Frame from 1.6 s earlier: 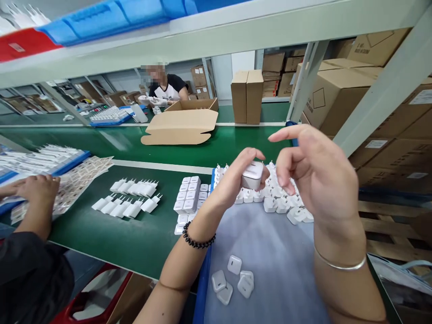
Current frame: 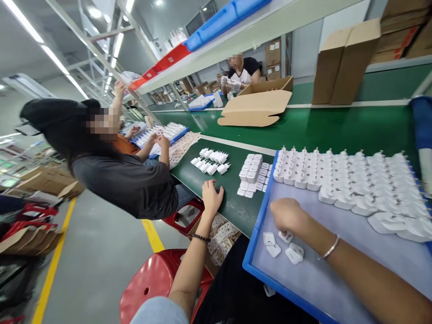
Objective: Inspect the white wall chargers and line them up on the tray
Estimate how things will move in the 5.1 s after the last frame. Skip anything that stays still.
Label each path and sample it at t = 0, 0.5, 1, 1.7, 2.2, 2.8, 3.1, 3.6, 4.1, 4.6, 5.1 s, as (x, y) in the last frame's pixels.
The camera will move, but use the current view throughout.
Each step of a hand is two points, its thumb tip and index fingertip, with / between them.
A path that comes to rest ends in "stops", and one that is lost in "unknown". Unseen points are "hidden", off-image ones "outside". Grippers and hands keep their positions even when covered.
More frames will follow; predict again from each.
white wall charger: (223, 168) (226, 169) (232, 177) (311, 110) (341, 120) (349, 129) (347, 127) (349, 128) (349, 131) stops
white charger faceplate: (286, 237) hidden hidden (368, 123) (380, 126) (384, 132) (371, 133) (371, 133) (372, 135) (370, 142) (369, 141)
left hand: (220, 186)/(219, 181) (228, 172)/(223, 169) (234, 180)/(235, 174) (310, 112)/(318, 105) (347, 126)/(372, 114) (354, 134)/(382, 124) (353, 134)/(380, 123) (354, 133)/(382, 123) (355, 138)/(381, 126) (356, 149)/(380, 132) (359, 147)/(379, 133)
right hand: (265, 217)/(269, 212) (270, 233)/(272, 225) unknown

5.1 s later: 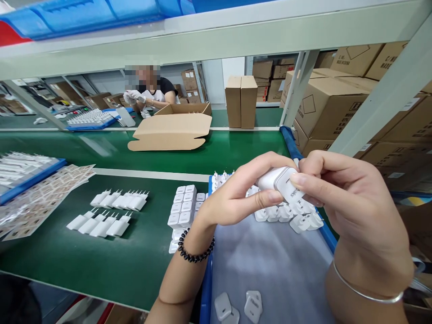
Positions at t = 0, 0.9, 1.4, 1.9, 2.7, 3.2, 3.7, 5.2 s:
white wall charger: (277, 182) (277, 175) (274, 176) (255, 178) (256, 185) (255, 185) (246, 191) (246, 202)
white charger faceplate: (291, 185) (286, 176) (280, 176) (257, 182) (263, 191) (261, 190) (248, 193) (247, 203)
left hand: (294, 204)/(297, 179) (285, 186)/(293, 171) (285, 191)/(290, 175) (282, 203)/(262, 170) (277, 225)/(269, 178) (274, 196)/(258, 179) (258, 161)/(243, 184) (229, 160)/(251, 196)
right hand: (287, 175)/(319, 201) (287, 168)/(318, 195) (280, 171)/(319, 198) (273, 185)/(276, 177) (268, 196)/(284, 183) (268, 184)/(278, 186) (249, 197)/(254, 192) (252, 197)/(251, 200)

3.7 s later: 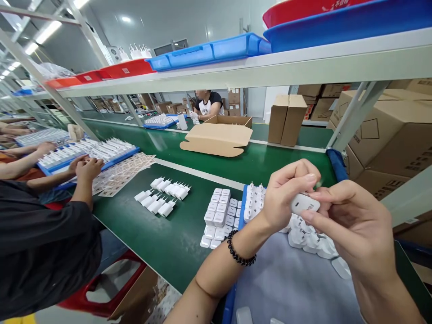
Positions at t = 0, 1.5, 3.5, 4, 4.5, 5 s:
white wall charger: (302, 203) (305, 212) hidden (293, 202) (310, 204) (302, 192)
white charger faceplate: (305, 205) (306, 214) hidden (296, 204) (312, 205) (307, 196)
left hand: (325, 177)/(299, 196) (303, 171)/(310, 208) unknown

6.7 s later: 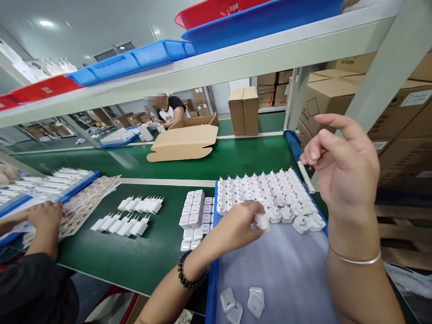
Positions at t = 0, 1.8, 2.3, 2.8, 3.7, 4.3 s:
white wall charger: (139, 227) (154, 231) (184, 200) (243, 176) (235, 188) (240, 189)
white charger faceplate: (227, 300) hidden (224, 220) (272, 158) (254, 190) (254, 192)
left hand: (256, 228)/(262, 217) (163, 228)/(158, 223) (193, 199)/(184, 197) (261, 187)/(246, 171) (260, 210)/(259, 181) (262, 216)/(265, 184)

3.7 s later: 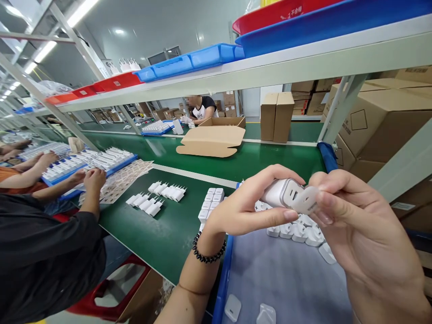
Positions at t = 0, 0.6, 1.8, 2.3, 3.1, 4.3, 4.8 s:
white wall charger: (281, 193) (291, 195) (288, 200) (292, 201) (287, 191) (273, 173) (262, 179)
white charger faceplate: (305, 200) (309, 202) (303, 205) (304, 207) (298, 195) (274, 174) (269, 183)
left hand: (303, 222)/(304, 191) (306, 229)/(311, 195) (306, 237)/(315, 199) (305, 246)/(314, 201) (300, 229)/(302, 193) (283, 197)/(275, 165) (276, 208)/(274, 177)
right hand: (313, 189)/(322, 200) (324, 196)/(335, 207) (305, 196)/(323, 206) (301, 197)/(321, 208) (294, 189)/(310, 198) (278, 191)/(279, 167) (271, 201)/(282, 174)

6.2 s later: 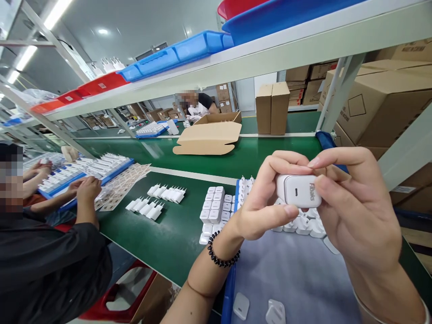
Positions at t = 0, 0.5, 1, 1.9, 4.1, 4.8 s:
white wall charger: (296, 190) (287, 204) (299, 192) (264, 221) hidden hidden
white wall charger: (155, 212) (155, 212) (155, 212) (155, 212) (190, 213) (194, 190)
white charger faceplate: (302, 192) (293, 209) (306, 191) hidden hidden hidden
white charger faceplate: (241, 305) (241, 305) (241, 305) (241, 305) hidden (244, 231)
left hand: (305, 213)/(304, 180) (311, 226)/(297, 196) (323, 223)/(305, 180) (262, 225)/(271, 224) (195, 216)/(195, 207) (200, 191)/(199, 185)
right hand: (316, 175)/(317, 173) (295, 216)/(312, 191) (320, 155)/(312, 166) (305, 175)/(310, 187) (226, 296)/(228, 281) (236, 238)/(237, 232)

